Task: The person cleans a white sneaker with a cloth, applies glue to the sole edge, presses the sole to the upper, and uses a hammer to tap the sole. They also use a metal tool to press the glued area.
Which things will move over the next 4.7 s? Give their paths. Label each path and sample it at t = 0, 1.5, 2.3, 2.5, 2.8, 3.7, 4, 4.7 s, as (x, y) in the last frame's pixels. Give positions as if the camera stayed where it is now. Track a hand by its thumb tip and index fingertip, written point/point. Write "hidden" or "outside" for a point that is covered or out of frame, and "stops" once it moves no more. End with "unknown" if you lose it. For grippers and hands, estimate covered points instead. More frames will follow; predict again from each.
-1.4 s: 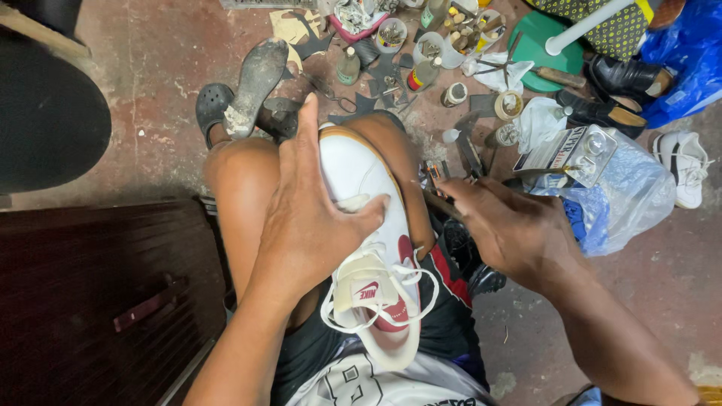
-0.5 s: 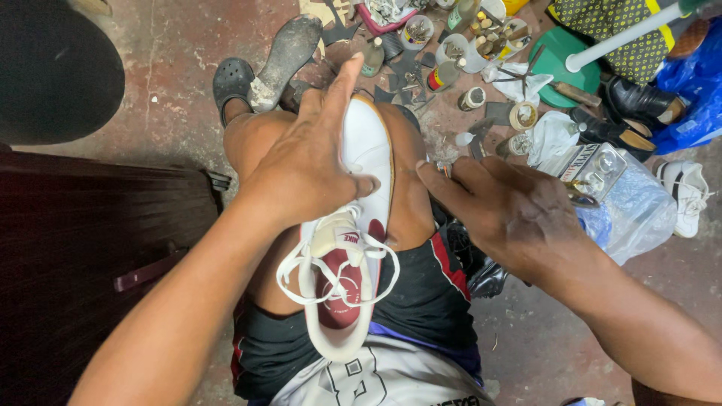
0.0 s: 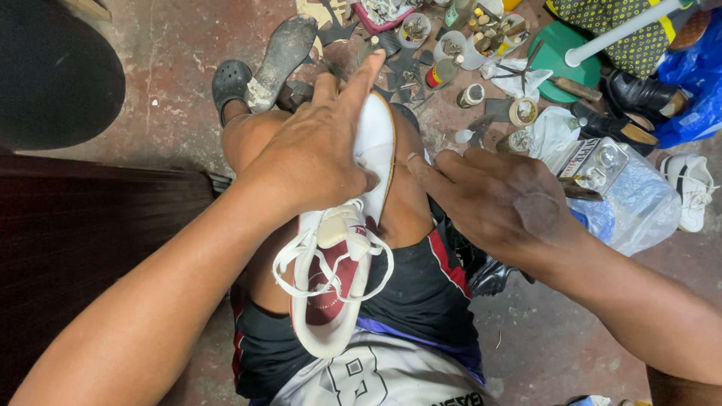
left hand: (360, 179)/(373, 46) (372, 179)/(393, 50) (373, 179)/(393, 51) (376, 180)/(397, 52) stops
right hand: (448, 193)/(421, 159) (449, 201)/(422, 162) (452, 196)/(422, 161) (451, 199)/(422, 159) (448, 207)/(420, 161) (454, 200)/(429, 151) (458, 206)/(434, 149) (451, 214)/(422, 154)

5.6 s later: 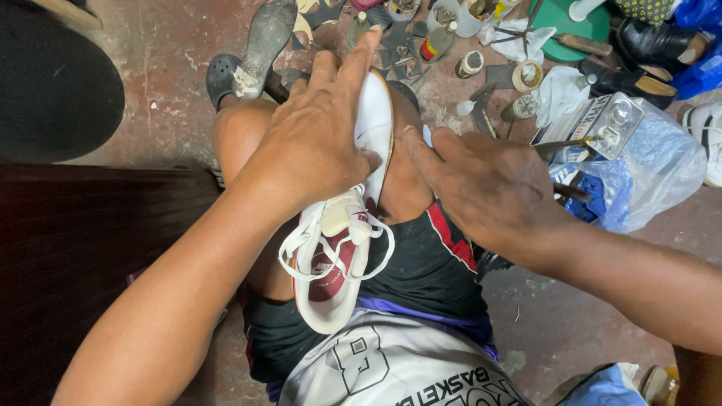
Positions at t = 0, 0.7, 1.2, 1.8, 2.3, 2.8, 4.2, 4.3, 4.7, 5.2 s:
right hand: (443, 191)/(406, 133) (445, 186)/(412, 134) (445, 182)/(416, 132) (447, 182)/(416, 135) (442, 189)/(409, 141) (453, 180)/(422, 131) (448, 187)/(420, 132) (449, 187)/(419, 133) (448, 186)/(416, 135) (446, 184)/(414, 135)

